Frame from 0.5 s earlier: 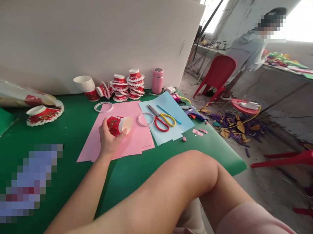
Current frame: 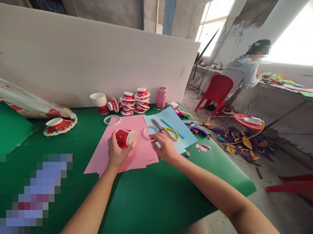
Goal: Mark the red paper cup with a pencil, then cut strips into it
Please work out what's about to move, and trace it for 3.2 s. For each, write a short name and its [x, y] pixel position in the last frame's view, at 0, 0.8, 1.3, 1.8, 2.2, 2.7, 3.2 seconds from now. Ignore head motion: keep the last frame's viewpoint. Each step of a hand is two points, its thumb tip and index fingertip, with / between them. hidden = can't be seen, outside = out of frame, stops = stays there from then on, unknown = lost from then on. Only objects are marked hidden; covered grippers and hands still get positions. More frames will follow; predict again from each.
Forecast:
red paper cup: [126, 138] [129, 139] [140, 139] [148, 133] [148, 133] [137, 136] [133, 143]
scissors with red and yellow handles: [164, 130] [166, 127] [161, 139] [166, 139] [164, 140] [161, 141] [155, 133]
left hand: [132, 142]/[115, 130] [134, 143]/[117, 128] [141, 147]/[128, 131] [138, 144]/[131, 133] [137, 142]/[138, 136] [143, 142]/[138, 136] [136, 150]/[125, 136]
right hand: [152, 145]/[146, 140] [167, 132]/[169, 133] [152, 138]/[155, 143] [155, 138]/[159, 140] [154, 139]/[157, 140] [153, 140]/[153, 144] [142, 139]/[149, 139]

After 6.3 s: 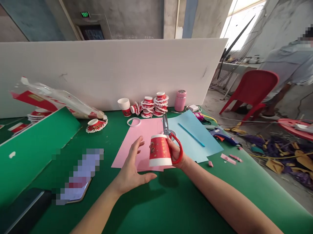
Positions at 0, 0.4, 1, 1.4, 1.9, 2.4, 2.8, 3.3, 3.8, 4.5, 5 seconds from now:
red paper cup: [160, 151] [151, 148] [136, 144] [138, 145] [147, 145] [142, 148] [134, 148] [134, 150] [132, 138] [137, 136] [136, 135]
scissors with red and yellow handles: [169, 136] [168, 136] [171, 136] [165, 146] [169, 145] [165, 147] [164, 163] [163, 190] [157, 178] [150, 159] [148, 160]
left hand: [154, 171]/[142, 137] [153, 161]/[138, 134] [144, 151]/[124, 135] [145, 152]/[126, 137] [152, 159]/[132, 138] [140, 148]/[141, 146] [128, 144]/[133, 142] [128, 145]/[135, 142] [125, 132]/[130, 132] [132, 130]/[136, 133] [131, 129]/[136, 132]
right hand: [167, 137]/[159, 142] [164, 137]/[161, 144] [167, 138]/[163, 139] [155, 146]/[158, 151] [157, 145]/[162, 148] [152, 148]/[156, 152] [157, 166]/[154, 173] [158, 193]/[156, 201] [156, 176]/[152, 196] [147, 154]/[143, 172] [146, 156]/[141, 174]

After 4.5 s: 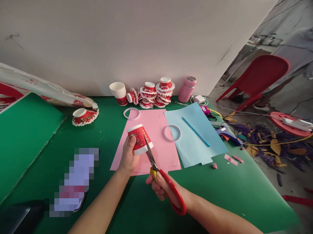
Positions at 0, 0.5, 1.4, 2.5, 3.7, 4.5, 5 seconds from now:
scissors with red and yellow handles: [157, 170] [155, 172] [154, 172] [152, 173] [148, 173] stops
right hand: [156, 170]/[148, 183] [154, 172]/[146, 184] [154, 174]/[146, 184] [152, 175]/[144, 185] [146, 176]/[140, 185] stops

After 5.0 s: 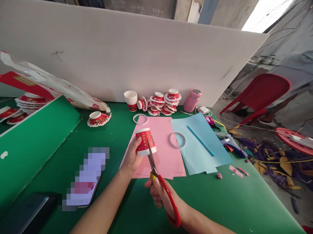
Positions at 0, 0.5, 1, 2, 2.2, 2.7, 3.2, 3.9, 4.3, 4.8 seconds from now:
red paper cup: [145, 142] [146, 142] [144, 142] [145, 143] [145, 144] [146, 144] [146, 145] [147, 145] [147, 145] [145, 148]
scissors with red and yellow handles: [156, 174] [156, 174] [155, 176] [156, 178] [155, 178] [156, 179] [157, 179] [157, 181] [157, 180] [156, 184]
right hand: [156, 175]/[147, 187] [157, 175]/[148, 187] [155, 178]/[145, 188] [156, 179]/[147, 191] [155, 180]/[148, 193] [154, 181]/[149, 197] [154, 181]/[152, 198] [156, 183]/[154, 200] [157, 181]/[154, 198] [158, 184]/[152, 206]

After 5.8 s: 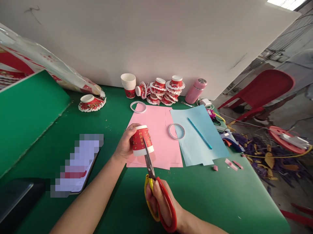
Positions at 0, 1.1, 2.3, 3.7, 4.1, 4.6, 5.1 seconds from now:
red paper cup: [142, 140] [142, 141] [144, 139] [142, 123] [148, 127] stops
scissors with red and yellow handles: [153, 177] [153, 177] [153, 176] [157, 178] [156, 173] [157, 170] [158, 170]
left hand: [138, 128]/[140, 127] [139, 128]/[141, 127] [139, 126]/[144, 125] [141, 108]/[142, 108] [147, 112]/[148, 109] [146, 112]/[148, 110] [146, 112]/[149, 112]
right hand: [155, 180]/[148, 199] [155, 177]/[148, 198] [153, 179]/[152, 198] [161, 191]/[149, 195] [159, 184]/[146, 188] [159, 181]/[146, 186] [160, 181]/[148, 185]

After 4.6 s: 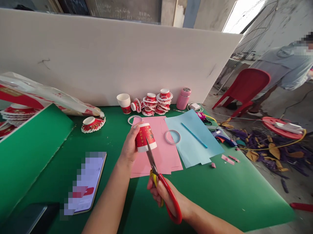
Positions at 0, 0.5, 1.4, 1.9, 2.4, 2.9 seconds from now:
red paper cup: [146, 137] [146, 137] [144, 140] [142, 145] [143, 147] [143, 148]
scissors with red and yellow handles: [156, 173] [157, 173] [155, 173] [155, 176] [154, 180] [154, 181]
left hand: [141, 125]/[143, 123] [140, 125]/[144, 124] [138, 129]/[144, 130] [135, 134]/[143, 136] [137, 136]/[143, 137] [138, 136]/[144, 137]
right hand: [158, 181]/[149, 190] [158, 180]/[151, 190] [157, 175]/[150, 190] [157, 176]/[150, 194] [156, 180]/[149, 198] [155, 181]/[149, 199]

